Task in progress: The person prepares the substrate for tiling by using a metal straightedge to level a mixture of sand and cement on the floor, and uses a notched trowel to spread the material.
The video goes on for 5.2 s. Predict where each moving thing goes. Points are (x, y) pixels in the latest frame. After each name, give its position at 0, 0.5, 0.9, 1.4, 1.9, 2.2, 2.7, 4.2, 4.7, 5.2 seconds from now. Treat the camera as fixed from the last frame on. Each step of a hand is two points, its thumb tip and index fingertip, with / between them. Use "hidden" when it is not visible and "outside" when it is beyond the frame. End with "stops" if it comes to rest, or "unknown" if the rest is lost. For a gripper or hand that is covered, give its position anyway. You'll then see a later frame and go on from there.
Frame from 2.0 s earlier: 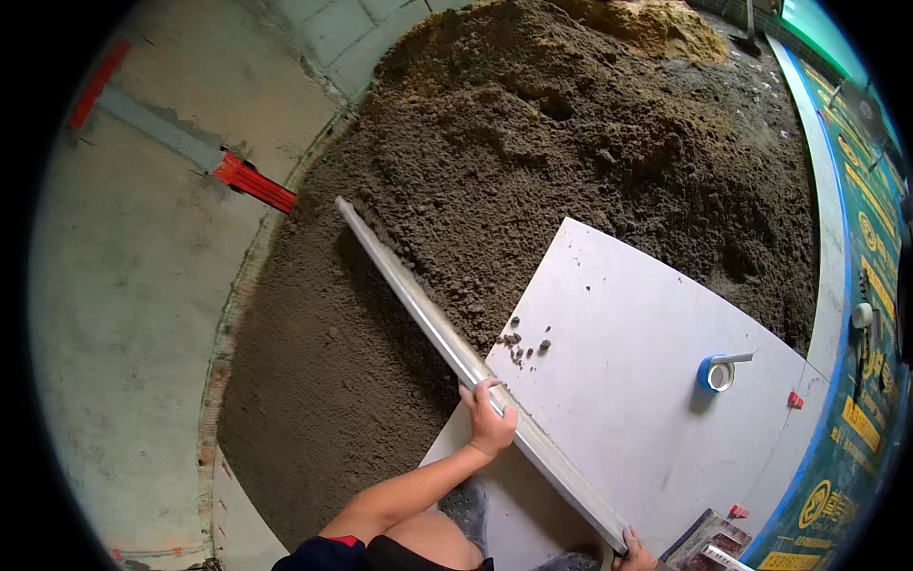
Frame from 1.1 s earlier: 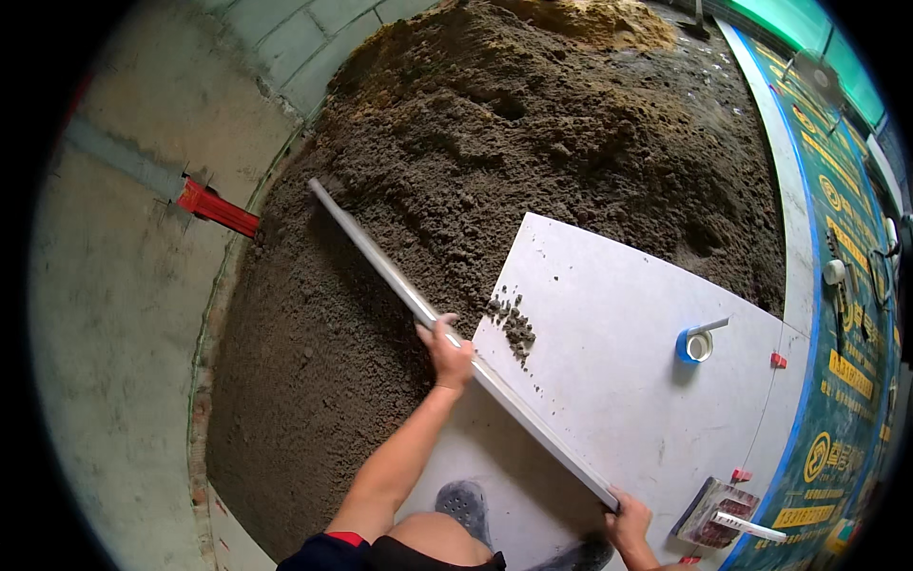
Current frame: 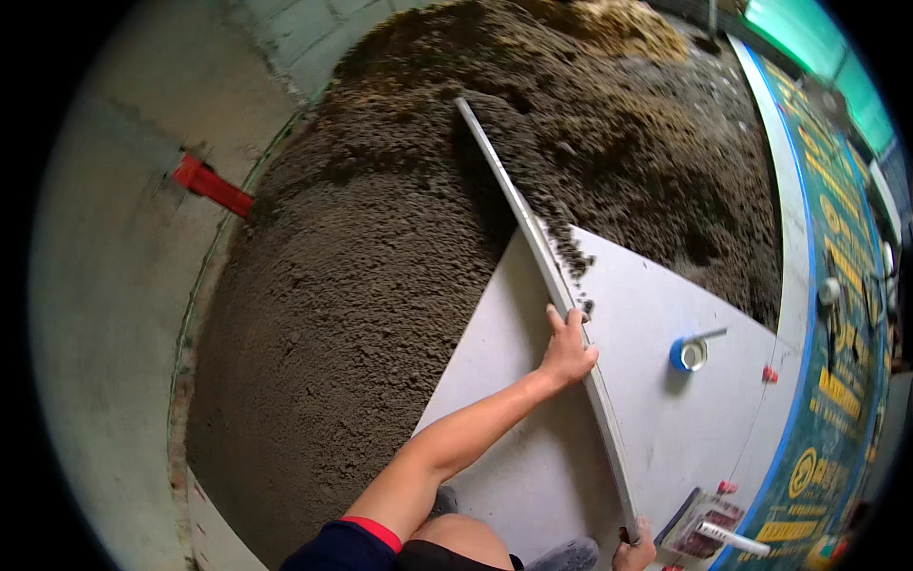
long metal straightedge: (561, 297) (375, 364) (365, 321) (351, 319) (345, 349) (399, 301) (384, 311) (471, 230) (365, 302) (406, 248)
left hand: (589, 352)/(581, 322) (412, 383)/(398, 363) (377, 316)/(369, 303) (380, 339)/(367, 322) (362, 342)/(347, 328) (415, 316)/(405, 297) (410, 325)/(399, 307) (498, 282)/(487, 241) (388, 306)/(349, 293) (415, 271)/(381, 239)
right hand: (622, 544)/(627, 539) (587, 525)/(586, 498) (547, 477)/(540, 445) (563, 506)/(557, 478) (557, 471)/(540, 441) (556, 515)/(558, 487) (568, 506)/(560, 473) (592, 506)/(597, 468) (539, 468)/(522, 430) (496, 492)/(504, 461)

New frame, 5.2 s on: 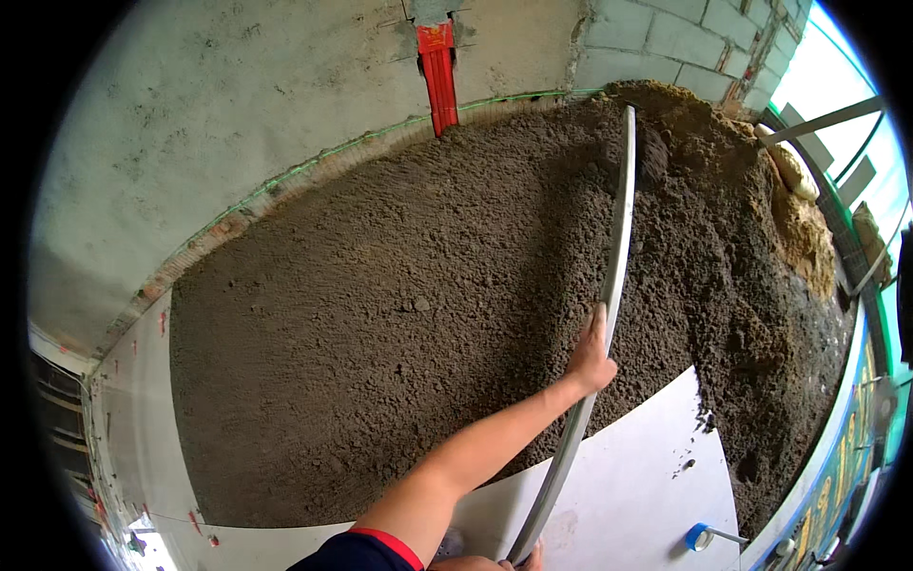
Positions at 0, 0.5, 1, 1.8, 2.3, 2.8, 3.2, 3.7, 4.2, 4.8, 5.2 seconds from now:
long metal straightedge: (606, 325) (587, 330) (613, 321) (603, 299) (619, 308) (575, 311) (518, 358) (554, 327) (481, 357) (473, 353) (414, 372)
left hand: (603, 354)/(595, 300) (586, 363)/(576, 309) (615, 356)/(604, 300) (606, 321)/(616, 315) (626, 328)/(632, 334) (589, 334)/(593, 332) (534, 374)/(539, 372) (556, 343)/(561, 344) (490, 383)/(495, 383) (482, 378)/(485, 380) (422, 395)/(424, 393)
right hand: (506, 559)/(529, 537) (518, 566)/(542, 543) (549, 562)/(566, 540) (638, 529)/(636, 506) (641, 532)/(651, 505) (637, 528)/(638, 498) (625, 545)/(622, 517) (612, 536)/(619, 505) (599, 552)/(595, 523) (594, 546)/(591, 516) (577, 540)/(566, 512)

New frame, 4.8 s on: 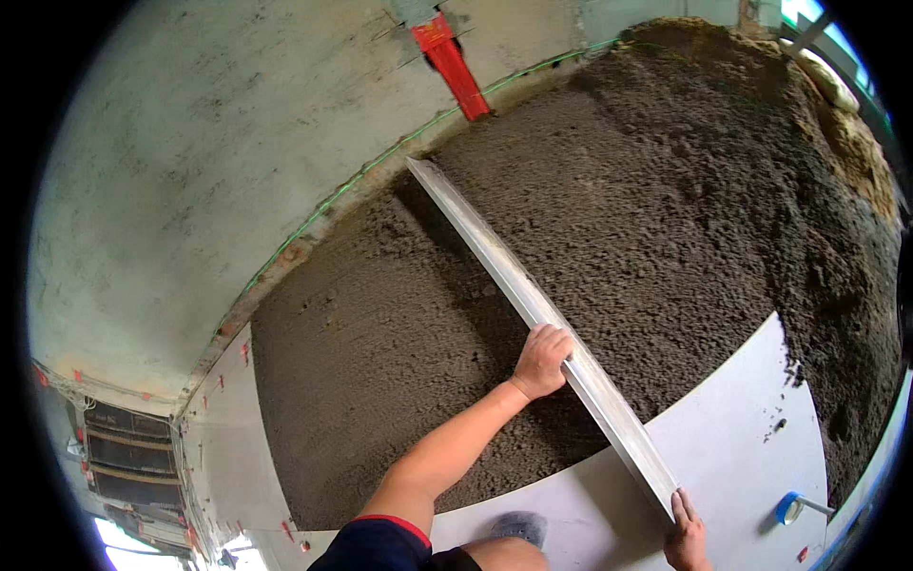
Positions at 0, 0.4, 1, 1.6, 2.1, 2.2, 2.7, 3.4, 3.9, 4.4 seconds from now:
long metal straightedge: (548, 328) (491, 356) (435, 407) (385, 439) (520, 389) (563, 376) (744, 342) (746, 341) (747, 336) (692, 288)
left hand: (560, 353)/(562, 354) (502, 378)/(503, 376) (436, 420)/(438, 414) (387, 440)/(385, 436) (582, 463)/(587, 461) (631, 475)/(639, 472) (756, 436)/(761, 439) (754, 454)/(753, 454) (754, 444)/(756, 443) (709, 323)/(712, 326)
right hand: (683, 525)/(680, 492) (665, 519)/(654, 489) (632, 514)/(612, 488) (578, 527)/(555, 507) outside/(678, 570) outside outside outside outside (722, 533)/(727, 528)

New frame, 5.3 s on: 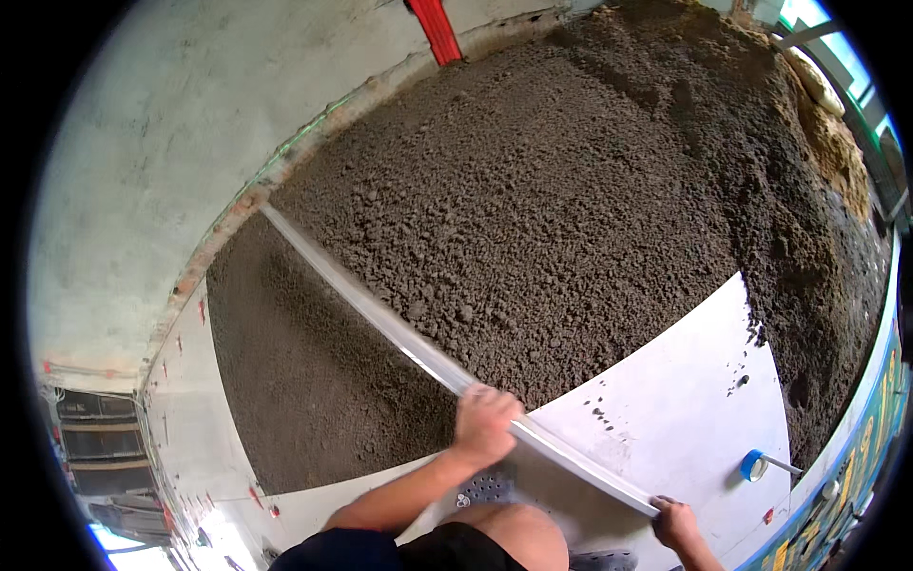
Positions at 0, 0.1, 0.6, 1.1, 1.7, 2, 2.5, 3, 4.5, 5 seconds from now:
long metal straightedge: (449, 374) (414, 380) (506, 349) (655, 332) (665, 291) (547, 324) (451, 430) (454, 448) (523, 321) (521, 316)
left hand: (509, 421)/(513, 416) (438, 396)/(436, 395) (563, 412)/(567, 412) (691, 456)/(691, 458) (692, 347)/(699, 352) (601, 377)/(607, 379) (479, 444)/(483, 441) (471, 462)/(474, 453) (451, 315)/(432, 299) (471, 305)/(474, 272)
right hand: (654, 519)/(651, 504) (605, 510)/(598, 493) (636, 542)/(644, 525) outside (698, 509)/(706, 498) (704, 500)/(705, 476) (694, 425)/(680, 399) (685, 423)/(670, 405) (728, 441)/(725, 426) (728, 443)/(726, 429)

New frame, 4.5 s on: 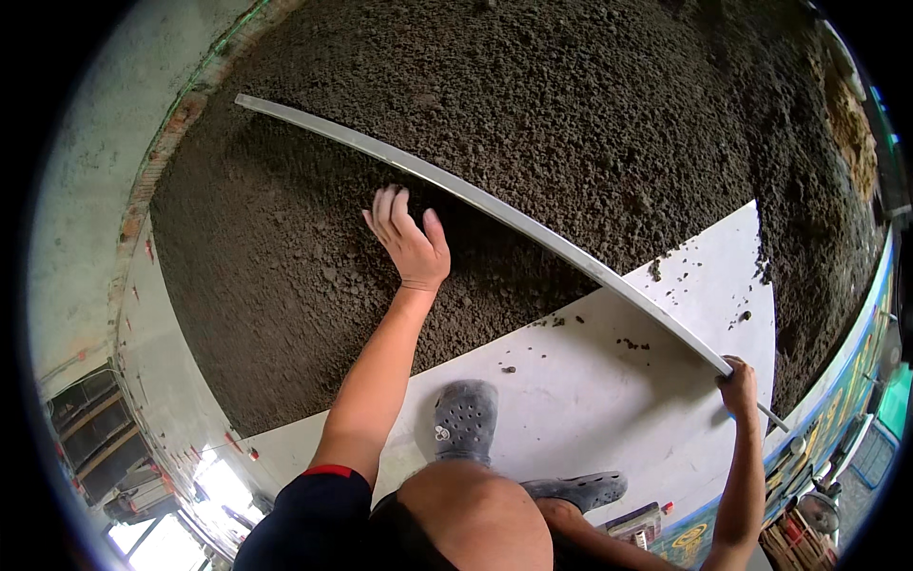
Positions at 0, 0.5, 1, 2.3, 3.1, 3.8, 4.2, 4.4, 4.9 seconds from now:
long metal straightedge: (506, 214) (505, 209) (463, 305) (508, 289) (704, 253) (753, 298) (760, 282) (779, 279) (864, 413)
left hand: (427, 208)/(402, 189) (455, 195)/(461, 152) (353, 287)/(355, 275) (589, 360)/(592, 362) (701, 318)/(708, 325) (739, 355)/(746, 358) (746, 348)/(753, 350) (763, 354)/(765, 356) (845, 401)/(865, 392)
right hand: (722, 377)/(720, 360) (722, 379)/(720, 364) (702, 364)/(694, 341) (681, 456)/(687, 438) (670, 469)/(682, 461) (685, 487)/(693, 477) (683, 480)/(687, 480) (681, 477)/(685, 481) (739, 480)/(746, 468)

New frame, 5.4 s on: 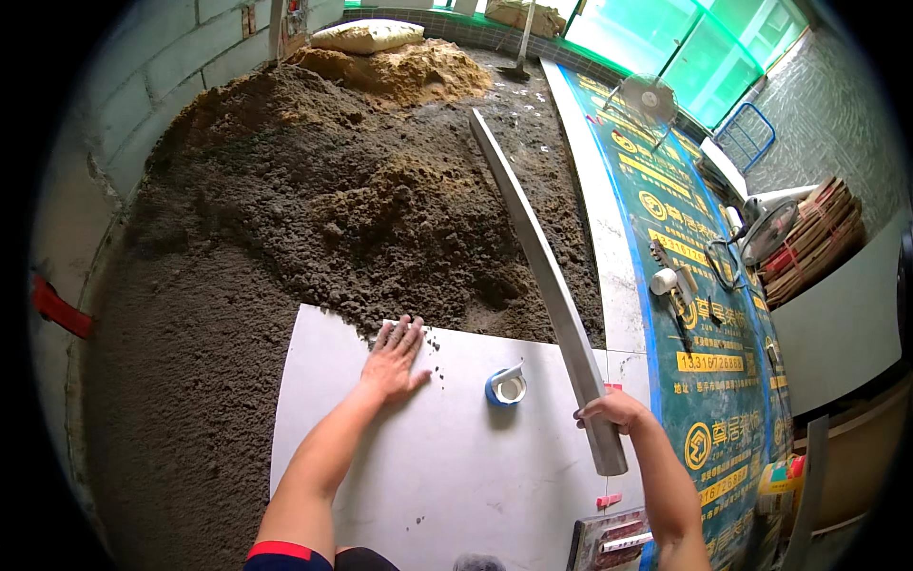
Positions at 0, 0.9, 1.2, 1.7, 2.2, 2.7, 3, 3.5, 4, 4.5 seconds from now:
long metal straightedge: (549, 278) (685, 340) (728, 371) (715, 389) (711, 319) stops
left hand: (432, 375)/(423, 333) (449, 386)/(453, 350) (389, 334)/(353, 303) unknown
right hand: (586, 413)/(583, 413) (670, 460)/(674, 452) (708, 479)/(711, 473) (704, 487)/(710, 482) (551, 468)/(557, 443) (392, 564)/(363, 550) (348, 415)/(338, 380) outside (378, 549)/(359, 536) (580, 436)/(585, 424)

